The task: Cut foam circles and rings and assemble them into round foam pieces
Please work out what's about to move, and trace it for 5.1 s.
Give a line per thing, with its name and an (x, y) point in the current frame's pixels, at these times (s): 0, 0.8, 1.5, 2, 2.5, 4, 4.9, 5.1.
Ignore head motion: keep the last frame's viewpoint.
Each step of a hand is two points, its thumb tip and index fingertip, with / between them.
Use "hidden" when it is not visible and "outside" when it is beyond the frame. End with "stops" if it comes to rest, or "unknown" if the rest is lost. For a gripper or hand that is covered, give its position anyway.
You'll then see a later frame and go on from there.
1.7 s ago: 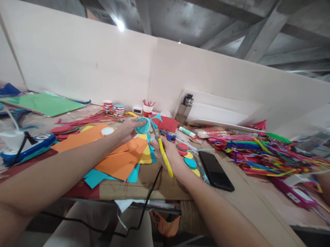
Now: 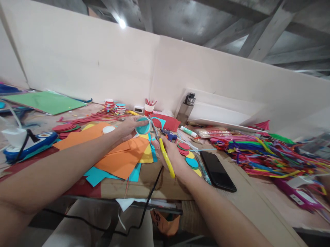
yellow-handled scissors: (161, 145) (166, 141) (162, 143) (163, 142) (169, 138) (164, 141) stops
teal foam circle with white ring: (142, 126) (141, 123) (144, 124) (146, 126) (152, 135) (144, 125) stops
left hand: (150, 122)/(150, 123) (145, 118)/(144, 118) (146, 116)/(145, 117) (149, 120)/(146, 120) (156, 129)/(154, 124) (149, 119)/(149, 120) (152, 122)/(151, 122) (152, 122)/(151, 122)
right hand: (152, 143)/(158, 148) (157, 139)/(160, 145) (153, 143)/(156, 145) (155, 142)/(158, 145) (158, 138)/(161, 135) (155, 140)/(154, 135) (154, 140)/(159, 146) (154, 141)/(160, 147)

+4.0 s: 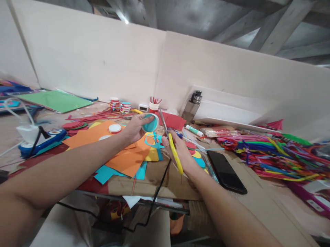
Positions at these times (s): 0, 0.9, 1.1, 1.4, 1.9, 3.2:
teal foam circle with white ring: (150, 123) (150, 125) (150, 126) (147, 127) (151, 146) (149, 149)
left hand: (155, 117)/(155, 118) (158, 120)/(157, 121) (158, 120)/(157, 121) (155, 124)/(154, 125) (155, 142)/(156, 138) (158, 148)/(155, 149)
right hand: (161, 139)/(160, 133) (161, 139)/(165, 144) (160, 140)/(166, 145) (162, 138)/(169, 144) (167, 133)/(171, 140) (163, 142)/(164, 141)

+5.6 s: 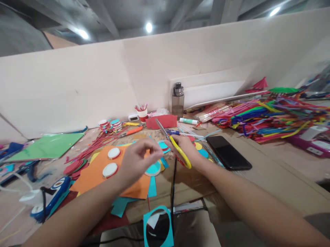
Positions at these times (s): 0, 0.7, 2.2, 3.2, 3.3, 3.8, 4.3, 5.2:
yellow-handled scissors: (172, 141) (171, 143) (173, 140) (169, 146) (169, 146) (166, 150) (173, 147) (169, 149)
teal foam piece with red and white ring: (164, 146) (164, 146) (161, 142) (146, 144) (145, 144) (143, 143) (146, 146) (143, 145)
right hand: (164, 143)/(171, 148) (163, 145)/(171, 149) (164, 142)/(166, 134) (159, 148)/(158, 138) (159, 148)/(158, 138) (157, 155)/(156, 147) (163, 149)/(161, 141) (161, 149)/(160, 141)

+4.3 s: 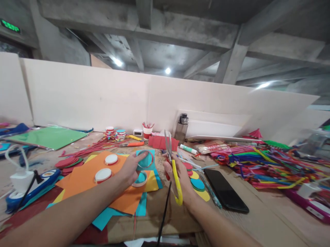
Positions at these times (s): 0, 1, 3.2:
yellow-handled scissors: (173, 165) (168, 167) (141, 150)
right hand: (164, 163)/(163, 156) (161, 164)/(162, 157) (183, 137)/(191, 109)

